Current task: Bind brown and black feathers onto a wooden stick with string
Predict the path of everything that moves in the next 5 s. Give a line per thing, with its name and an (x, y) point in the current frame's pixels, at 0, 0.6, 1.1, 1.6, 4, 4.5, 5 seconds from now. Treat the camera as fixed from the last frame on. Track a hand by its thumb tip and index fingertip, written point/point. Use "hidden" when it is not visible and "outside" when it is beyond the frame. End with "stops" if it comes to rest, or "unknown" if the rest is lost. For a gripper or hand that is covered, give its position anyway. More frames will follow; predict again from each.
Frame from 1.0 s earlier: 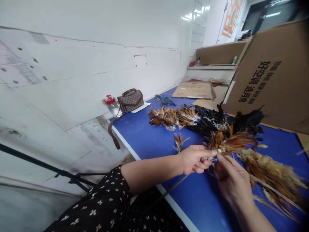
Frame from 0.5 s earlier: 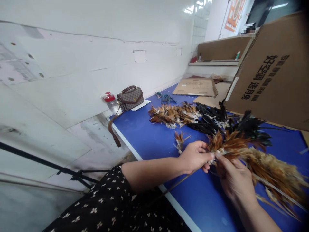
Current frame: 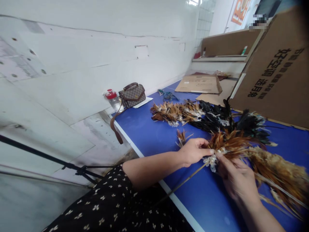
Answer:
wooden stick with bound feathers: (225, 148) (222, 147) (220, 147) (220, 148) (217, 148) stops
white binding string: (273, 187) (266, 181) (265, 179) (265, 179) (259, 176) stops
left hand: (225, 153)/(212, 149) (221, 155)/(209, 153) (220, 153)/(206, 155) (212, 158)/(209, 154) (209, 161)/(205, 163) (210, 161)/(206, 161) (208, 165)/(208, 165)
right hand: (217, 153)/(227, 167) (214, 152)/(224, 168) (213, 153)/(224, 169) (213, 154)/(221, 167) (214, 156)/(214, 160) stops

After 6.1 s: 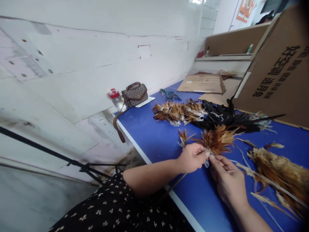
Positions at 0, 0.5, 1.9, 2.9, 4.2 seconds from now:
wooden stick with bound feathers: (214, 144) (220, 146) (231, 145) (232, 147) (227, 145)
white binding string: (266, 180) (266, 180) (270, 184) (275, 186) (267, 181)
left hand: (218, 155)/(207, 156) (222, 162)/(212, 153) (217, 155)/(215, 152) (215, 156)/(212, 157) (221, 159)/(207, 157)
right hand: (210, 155)/(211, 157) (214, 155)/(215, 160) (218, 155)/(220, 162) (216, 156)/(217, 161) (215, 157)/(217, 163)

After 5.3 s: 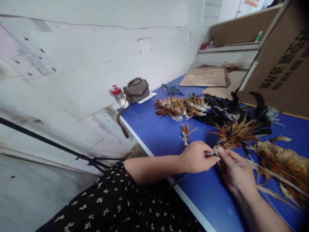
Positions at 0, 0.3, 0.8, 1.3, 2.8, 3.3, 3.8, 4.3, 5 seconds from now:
wooden stick with bound feathers: (231, 139) (231, 139) (230, 139) (232, 138) (237, 138) (240, 140) (236, 138) (238, 135) (236, 137)
white binding string: (268, 172) (268, 172) (268, 172) (273, 175) (280, 181) (282, 183) (280, 185) outside hidden
left hand: (219, 159)/(211, 161) (221, 161)/(212, 160) (216, 155)/(212, 160) (225, 154)/(213, 156) (222, 154)/(213, 156) (222, 154)/(211, 158) (225, 153)/(218, 156) (225, 155)/(219, 156) (191, 141)/(182, 145)

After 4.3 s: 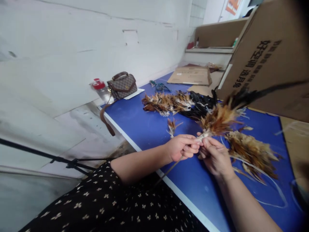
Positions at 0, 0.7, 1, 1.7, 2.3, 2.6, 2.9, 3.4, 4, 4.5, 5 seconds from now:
wooden stick with bound feathers: (214, 125) (213, 128) (212, 129) (209, 129) (210, 127) (208, 127) (207, 128) (208, 128) (208, 129) (205, 126) (180, 109)
small brown feather tuft: (172, 128) (172, 126) (185, 129) (198, 131) hidden hidden hidden hidden hidden hidden hidden
white binding string: (263, 173) hidden hidden (241, 162) (241, 162) (241, 162) (239, 160) (240, 161) (239, 160) (236, 160) (185, 134)
left hand: (204, 143)/(200, 145) (177, 134)/(169, 138) (184, 137)/(179, 140) (197, 141)/(196, 145) (198, 142)/(197, 146) (170, 117)/(171, 120) (196, 139)/(196, 142) (200, 145)/(194, 148) (198, 142)/(198, 145) (196, 140)/(192, 148) (175, 125)/(175, 128)

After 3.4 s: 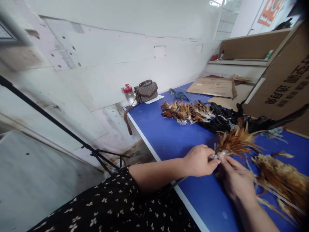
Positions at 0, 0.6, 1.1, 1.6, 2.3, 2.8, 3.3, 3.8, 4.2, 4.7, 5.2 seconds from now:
wooden stick with bound feathers: (231, 145) (230, 145) (227, 142) (199, 120) (164, 108) (165, 107) (188, 110) (190, 108) (190, 110) (187, 112) (164, 110)
dark brown feather tuft: hidden hidden hidden hidden hidden (193, 109) (200, 125) (195, 128) (194, 129) (191, 131) hidden
white binding string: (273, 192) (272, 191) (268, 190) (202, 146) (176, 133) (173, 135) (181, 142) (186, 147) (187, 150) (185, 148) (171, 133)
left hand: (219, 161)/(212, 164) (216, 158)/(217, 162) (214, 155)/(210, 163) (192, 134)/(192, 138) (164, 121)/(164, 127) (164, 120)/(165, 126) (184, 125)/(182, 133) (182, 124)/(184, 132) (183, 126)/(183, 136) (184, 128)/(181, 138) (162, 124)/(161, 131)
right hand: (218, 155)/(218, 154) (217, 155)/(217, 154) (215, 154)/(214, 153) (210, 149)/(213, 146) (190, 125)/(191, 127) (187, 116)/(191, 120) (188, 124)/(194, 131) (184, 130)/(186, 134) (184, 129)/(187, 139) (181, 131)/(184, 136) (179, 130)/(181, 132)

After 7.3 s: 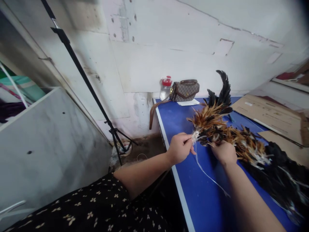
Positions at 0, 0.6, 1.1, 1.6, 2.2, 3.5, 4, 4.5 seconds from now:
wooden stick with bound feathers: (204, 124) outside outside outside outside outside (308, 193) (296, 185)
long dark brown feather tuft: (217, 138) outside outside outside outside outside outside outside
white binding string: (207, 175) (221, 180) outside outside outside outside outside (257, 228)
left hand: (195, 139)/(195, 148) (283, 200)/(280, 212) outside (303, 222)/(292, 224) (287, 207)/(279, 209) (293, 224)/outside (277, 205)/(274, 208) (269, 197)/(267, 202)
right hand: (211, 142)/(214, 146) outside outside outside (288, 228)/(279, 230) outside/(283, 227) unknown

